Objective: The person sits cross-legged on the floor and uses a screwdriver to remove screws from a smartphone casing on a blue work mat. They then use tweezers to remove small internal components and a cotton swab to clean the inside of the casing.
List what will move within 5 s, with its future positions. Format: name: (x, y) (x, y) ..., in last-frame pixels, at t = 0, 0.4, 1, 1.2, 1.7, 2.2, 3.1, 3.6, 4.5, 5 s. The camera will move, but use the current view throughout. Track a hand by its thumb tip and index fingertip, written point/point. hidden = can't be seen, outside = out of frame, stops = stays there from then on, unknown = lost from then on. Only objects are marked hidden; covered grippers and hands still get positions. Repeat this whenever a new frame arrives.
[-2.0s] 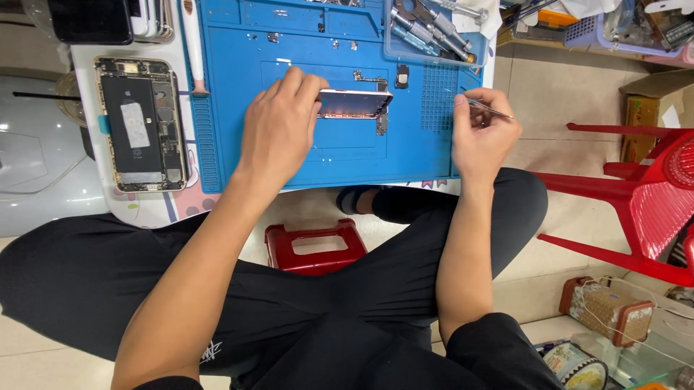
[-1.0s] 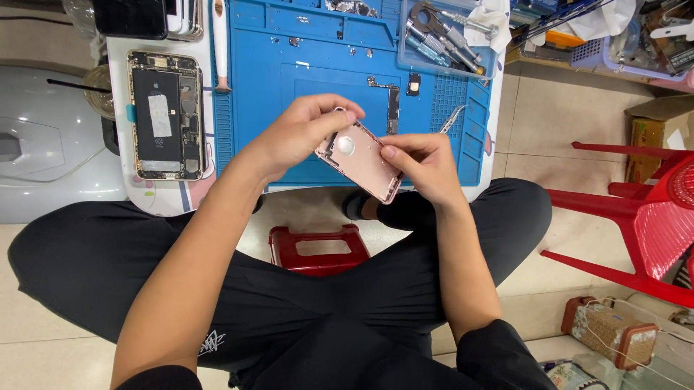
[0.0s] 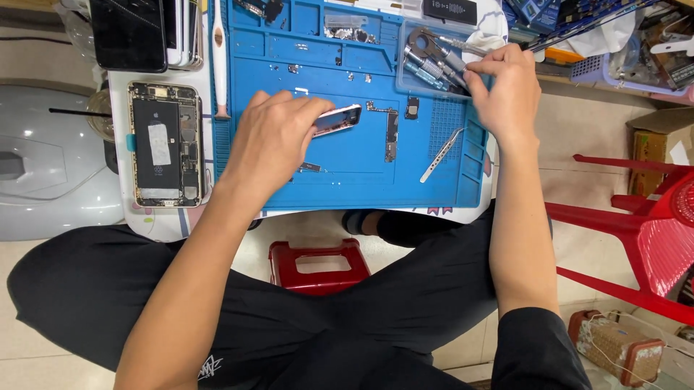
rose gold phone casing: (325, 121) (333, 127) (342, 128) stops
silver precision screwdriver: (452, 61) (469, 51) (387, 119) (379, 121) (379, 121) (379, 121) hidden hidden (369, 126) (374, 128)
left hand: (308, 128)/(327, 108) (316, 128)/(336, 113) (324, 130)/(335, 117) (325, 126)/(332, 120) (322, 123)/(330, 121) (321, 123)/(329, 121) (316, 122)/(323, 125) (320, 126)/(324, 124) (316, 120)/(326, 123) (312, 120)/(325, 123)
right hand: (467, 72)/(469, 68) (488, 59)/(490, 52) (371, 117)/(376, 121) (363, 118)/(368, 121) (364, 118)/(370, 121) (364, 118)/(370, 121) (362, 111)/(353, 101) (358, 113)/(357, 109) (355, 118)/(363, 111) (374, 118)/(368, 116)

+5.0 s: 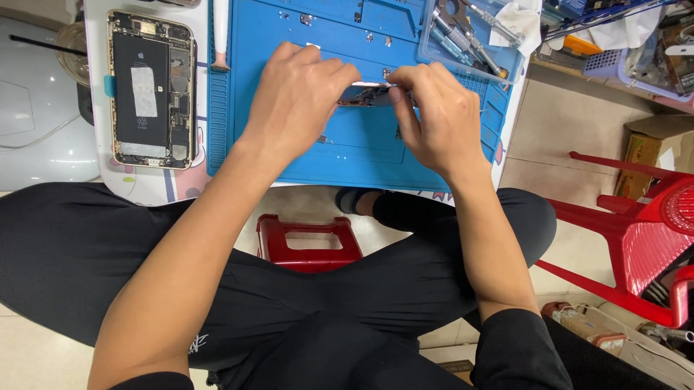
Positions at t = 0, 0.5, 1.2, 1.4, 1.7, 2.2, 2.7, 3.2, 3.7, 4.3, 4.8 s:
curved metal tweezers: (474, 125) (474, 125) (474, 125) (474, 125) (474, 125) (474, 125) (474, 125) (474, 125) (474, 125) (474, 125) (461, 140)
silver precision screwdriver: (398, 97) (403, 101) hidden hidden hidden hidden hidden hidden (477, 59) (491, 27) (485, 27)
left hand: (325, 83)/(340, 87) (331, 86)/(341, 87) (325, 83)/(339, 89) (325, 82)/(336, 93) (323, 82)/(332, 95) (331, 91)/(335, 92) (330, 90)/(333, 93) (335, 93)/(335, 90) (340, 98)/(341, 88) stops
right hand: (399, 86)/(393, 83) (391, 88)/(387, 91) (384, 84)/(383, 92) (375, 83)/(384, 90) (383, 80)/(366, 70) (368, 78)/(372, 82) (379, 75)/(372, 78) (388, 85)/(375, 77) (512, 49)/(495, 45) (507, 36)/(508, 25) (469, 137)/(459, 122)

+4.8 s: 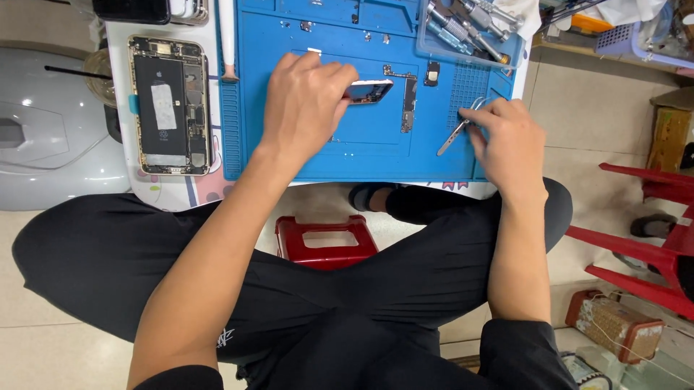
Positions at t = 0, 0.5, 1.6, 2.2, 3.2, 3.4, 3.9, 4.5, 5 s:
curved metal tweezers: (458, 129) (528, 116) (392, 116) (393, 113) (404, 116) (406, 117) (475, 112) (515, 100) (503, 103)
tiny metal bracket: hidden hidden hidden hidden hidden hidden (427, 107) (467, 100) (454, 94)
right hand: (473, 126)/(462, 112) (479, 124)/(478, 132) (379, 111)/(387, 117) (379, 106)/(383, 111) (382, 105)/(384, 111) (382, 105)/(384, 111) (447, 104)/(449, 110) (484, 87)/(484, 95) (480, 88)/(482, 95)

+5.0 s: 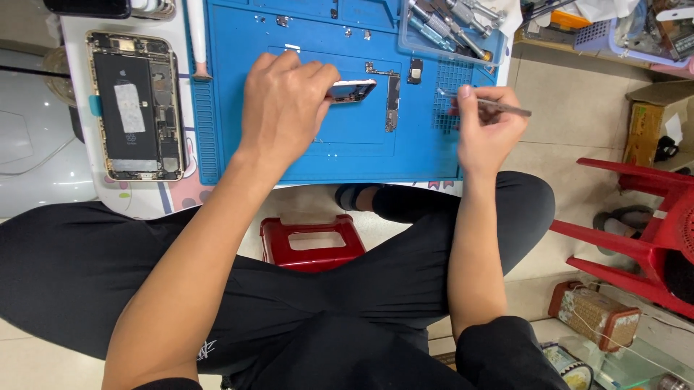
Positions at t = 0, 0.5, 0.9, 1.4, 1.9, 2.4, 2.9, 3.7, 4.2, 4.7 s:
curved metal tweezers: (490, 104) (381, 119) (383, 117) (384, 117) (383, 116) (383, 115) (383, 114) (380, 117) stops
right hand: (465, 86)/(467, 93) (356, 108)/(359, 114) stops

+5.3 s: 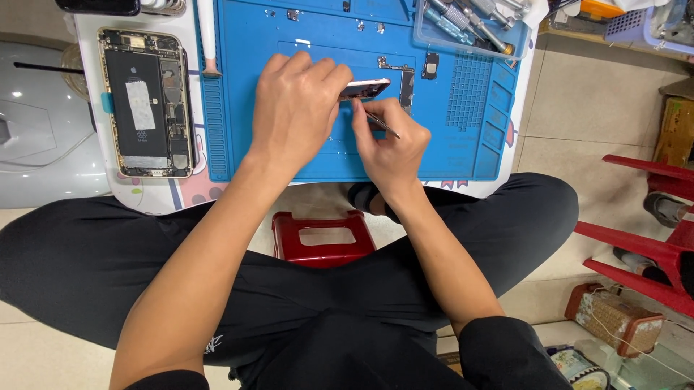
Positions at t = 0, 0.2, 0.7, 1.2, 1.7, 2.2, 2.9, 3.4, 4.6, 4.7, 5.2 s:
curved metal tweezers: (377, 121) (383, 118) (387, 117) (388, 115) (389, 115) (391, 113) (390, 116) (382, 114) (468, 111) (506, 105) (505, 101)
left hand: (328, 85)/(334, 91) (331, 86)/(334, 89) (333, 92)/(336, 86) (333, 91)/(336, 86) (332, 92)/(335, 86) (332, 90)/(334, 86) (338, 86)/(344, 54) (333, 79)/(343, 60) (346, 89)/(343, 69) stops
right hand: (358, 103)/(364, 114) (360, 101)/(365, 112) (361, 103)/(365, 110) (362, 100)/(359, 102) (362, 102)/(361, 105) (363, 100)/(364, 103) (363, 102)/(363, 103) (357, 99)/(358, 104) (437, 99)/(433, 108) (476, 93)/(472, 96) (483, 90)/(479, 92)

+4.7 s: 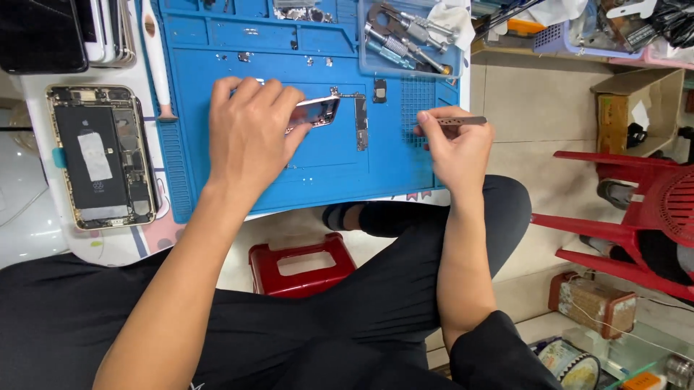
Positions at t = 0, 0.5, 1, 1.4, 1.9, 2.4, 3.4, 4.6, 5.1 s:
rose gold phone casing: (307, 113) (306, 113) (309, 113) (310, 114) (311, 114) (316, 114) (282, 85) (153, 39) (117, 57)
curved metal tweezers: (450, 121) (450, 117) (447, 116) (451, 113) (440, 122) (371, 129) (416, 130) (430, 145) hidden
black flex cable: hidden hidden hidden hidden hidden (324, 119) (353, 114) hidden hidden
left hand: (300, 124)/(299, 103) (299, 121)/(294, 103) (299, 119)/(298, 107) (300, 116)/(294, 107) (301, 116)/(294, 108) (304, 118)/(298, 112) (268, 91)/(265, 85) (165, 73)/outside outside
right hand: (422, 113)/(420, 116) (429, 109)/(426, 111) (423, 102)/(423, 109) (425, 106)/(426, 113) (410, 111)/(409, 115) (341, 120)/(341, 121) (389, 121)/(385, 128) (415, 147)/(428, 111) (390, 131)/(382, 123)

